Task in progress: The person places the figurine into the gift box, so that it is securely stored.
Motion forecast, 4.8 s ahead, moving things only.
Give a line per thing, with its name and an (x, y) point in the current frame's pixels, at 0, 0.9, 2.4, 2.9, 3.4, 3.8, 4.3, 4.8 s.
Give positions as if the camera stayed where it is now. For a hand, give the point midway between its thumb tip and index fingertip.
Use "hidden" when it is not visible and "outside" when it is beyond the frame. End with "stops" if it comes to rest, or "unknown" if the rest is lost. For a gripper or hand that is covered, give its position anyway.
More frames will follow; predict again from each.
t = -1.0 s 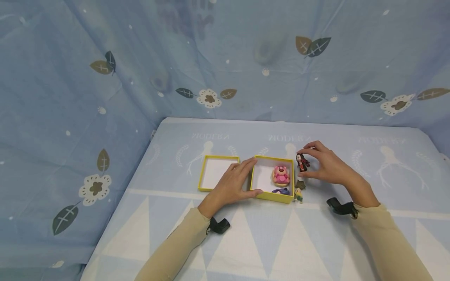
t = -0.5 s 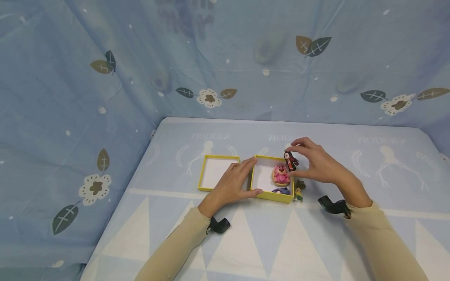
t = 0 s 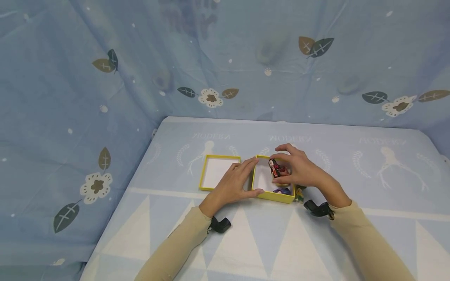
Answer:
red and black figurine: (275, 168) (265, 170) (263, 172) stops
right hand: (270, 171) (260, 173) (258, 174) stops

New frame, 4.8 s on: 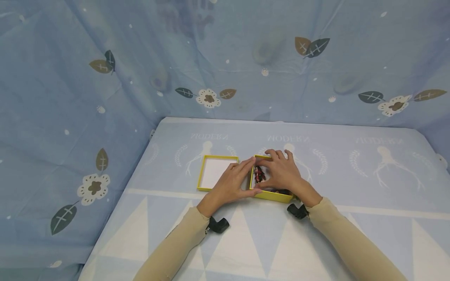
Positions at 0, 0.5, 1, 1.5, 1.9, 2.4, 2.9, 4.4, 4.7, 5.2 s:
grey-haired figurine in yellow: (297, 192) (297, 192) (297, 192) (297, 192) (297, 192) (297, 192) (297, 192) (299, 187) (301, 188) (304, 185)
right hand: (254, 175) (254, 175) (254, 175) (254, 174) (255, 173) (281, 174) (295, 187) (292, 192) (297, 193) (301, 189)

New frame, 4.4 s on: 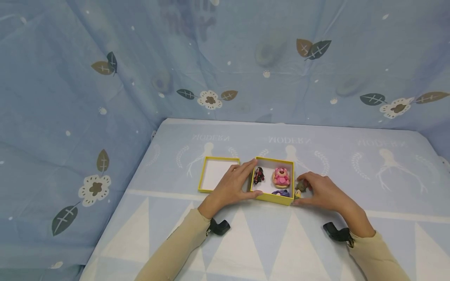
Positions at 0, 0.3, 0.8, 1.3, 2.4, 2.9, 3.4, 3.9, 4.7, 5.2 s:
grey-haired figurine in yellow: (300, 189) (303, 190) (306, 187) (309, 180) (305, 177) (290, 173) (271, 175) (268, 177) (263, 179) (261, 181)
right hand: (294, 194) (298, 195) (302, 191) (307, 184) (304, 181) (290, 176) (272, 178) (267, 179) (261, 180) (261, 183)

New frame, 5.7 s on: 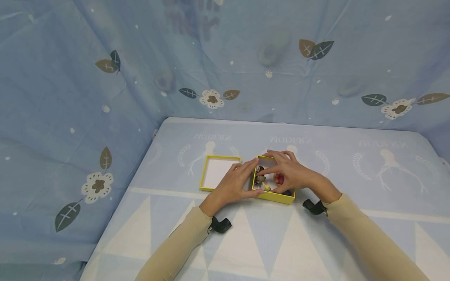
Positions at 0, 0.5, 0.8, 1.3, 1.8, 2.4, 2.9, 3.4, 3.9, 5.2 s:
right hand: (263, 184) (262, 186) (263, 188) (264, 188) (263, 188) (264, 188) (264, 188) (264, 189) (264, 187) (232, 171)

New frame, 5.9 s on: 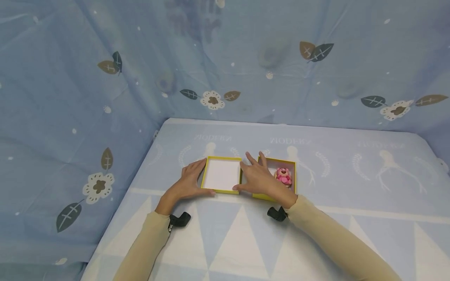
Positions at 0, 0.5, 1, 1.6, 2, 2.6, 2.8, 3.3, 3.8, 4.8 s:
yellow gift box lid: (221, 175) (222, 175) (221, 167) (250, 154) (270, 154) (276, 152) (277, 149) (281, 143) (285, 144) (283, 146)
left hand: (208, 176) (209, 175) (208, 168) (235, 156) (253, 156) (259, 157) (260, 156) stops
right hand: (234, 176) (234, 175) (235, 165) (269, 155) (288, 157) (294, 153) (296, 151) (303, 148) (308, 147) (300, 154)

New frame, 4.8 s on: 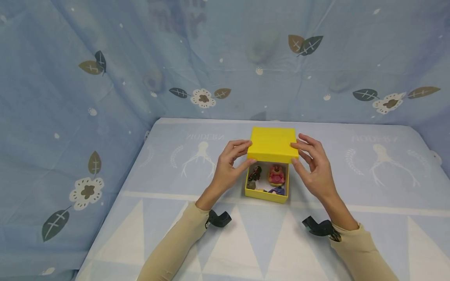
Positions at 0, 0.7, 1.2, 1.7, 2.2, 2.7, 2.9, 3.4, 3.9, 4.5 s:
yellow gift box lid: (273, 145) (271, 148) (267, 165) (265, 171) (268, 171) (268, 172) (268, 172) (268, 176) stops
left hand: (251, 153) (252, 158) (251, 175) (248, 179) (252, 179) (252, 179) (253, 180) (253, 184) stops
right hand: (291, 152) (287, 157) (281, 175) (276, 181) (280, 181) (280, 180) (279, 181) (279, 186) stops

